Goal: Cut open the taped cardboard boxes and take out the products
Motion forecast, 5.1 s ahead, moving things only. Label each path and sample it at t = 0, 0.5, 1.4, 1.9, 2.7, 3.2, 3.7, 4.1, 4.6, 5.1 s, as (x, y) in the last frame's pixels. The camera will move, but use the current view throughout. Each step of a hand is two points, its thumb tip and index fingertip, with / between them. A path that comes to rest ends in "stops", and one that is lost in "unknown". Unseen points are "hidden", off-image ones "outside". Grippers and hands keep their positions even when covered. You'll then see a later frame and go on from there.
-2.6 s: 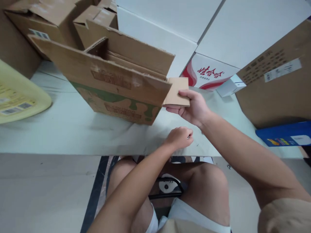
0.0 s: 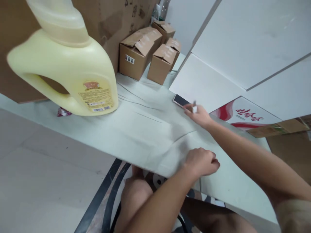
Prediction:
white utility knife: (195, 108) (159, 65) (274, 210) (267, 195) (265, 206) outside outside outside outside outside
small taped cardboard box: (162, 63) (161, 66) (242, 173) (223, 151) (224, 164) (228, 168) (231, 171) (234, 175) (239, 184) (242, 185)
left hand: (214, 162)/(211, 166) (202, 148)/(197, 151) (233, 171)/(232, 160) (243, 165)/(228, 147) (244, 182)/(229, 169) unknown
right hand: (184, 111)/(183, 110) (161, 58)/(164, 70) (276, 196)/(263, 176) (266, 182)/(247, 164) (258, 191)/(243, 178) (280, 220)/(265, 208) outside outside outside/(285, 192) (274, 182)/(273, 190)

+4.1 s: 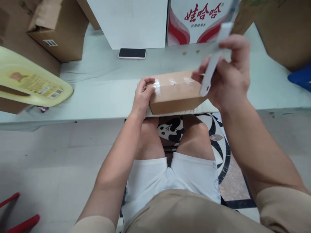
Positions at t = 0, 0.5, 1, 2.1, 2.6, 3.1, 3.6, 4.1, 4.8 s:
white utility knife: (216, 55) (190, 51) (184, 62) (229, 54) (231, 66) (250, 67) (217, 88) (220, 78) (220, 78)
small taped cardboard box: (176, 92) (179, 95) (181, 95) (176, 94) (178, 92) (179, 92) (180, 91) (183, 93) (186, 103)
left hand: (155, 89)/(154, 83) (159, 94)/(155, 84) (159, 94)/(154, 85) (157, 95)/(154, 84) (158, 94)/(154, 83) (158, 94)/(154, 81) (158, 91)/(147, 78) (148, 93)/(152, 99) (158, 113)/(164, 109)
right hand: (214, 57)/(219, 48) (171, 61)/(173, 75) (163, 72)/(170, 81) (200, 57)/(195, 69) (207, 72)/(205, 78) (234, 66)/(235, 66) (217, 92)/(217, 82) unknown

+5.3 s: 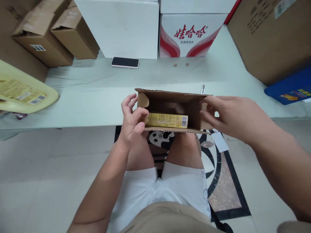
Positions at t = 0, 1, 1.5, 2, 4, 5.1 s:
small taped cardboard box: (171, 111) (171, 107) (97, 83) (81, 82) (81, 82) (86, 87)
yellow snack box: (167, 120) (188, 95) (213, 100) (181, 115) hidden (193, 43)
left hand: (145, 123)/(147, 119) (150, 125)/(139, 109) (77, 94)/(59, 97) (142, 124)/(140, 118) (156, 105)/(156, 103) (157, 108)/(156, 105)
right hand: (201, 113)/(203, 112) (213, 97)/(208, 82) (236, 103)/(229, 103) (201, 109)/(203, 115) unknown

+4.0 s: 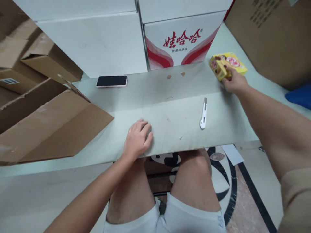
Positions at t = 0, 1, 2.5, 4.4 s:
small taped cardboard box: (51, 123) (46, 134) (224, 40) (224, 40)
long taped cardboard box: (17, 65) (17, 65) (17, 65) (38, 100)
left hand: (150, 133)/(151, 127) (152, 136)/(151, 130) (150, 135)/(150, 129) (55, 108)/(17, 99)

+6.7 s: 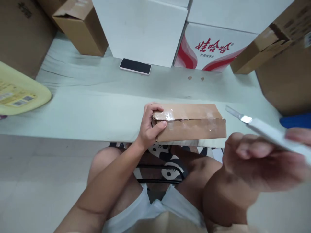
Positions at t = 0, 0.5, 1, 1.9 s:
white utility knife: (270, 133) (226, 145) (245, 143) (272, 139)
long taped cardboard box: (189, 122) (195, 121) (195, 122) (196, 126)
left hand: (166, 122)/(162, 112) (176, 127)/(170, 114) (175, 129)/(167, 109) (174, 130)/(167, 110)
right hand: (290, 137)/(286, 120) (206, 143)/(197, 133) unknown

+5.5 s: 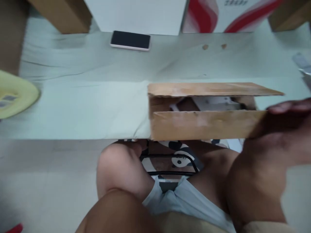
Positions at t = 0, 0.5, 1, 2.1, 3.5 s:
white utility knife: hidden outside outside (291, 71) (291, 71)
long taped cardboard box: hidden (198, 109) (206, 106) (211, 108) (188, 112)

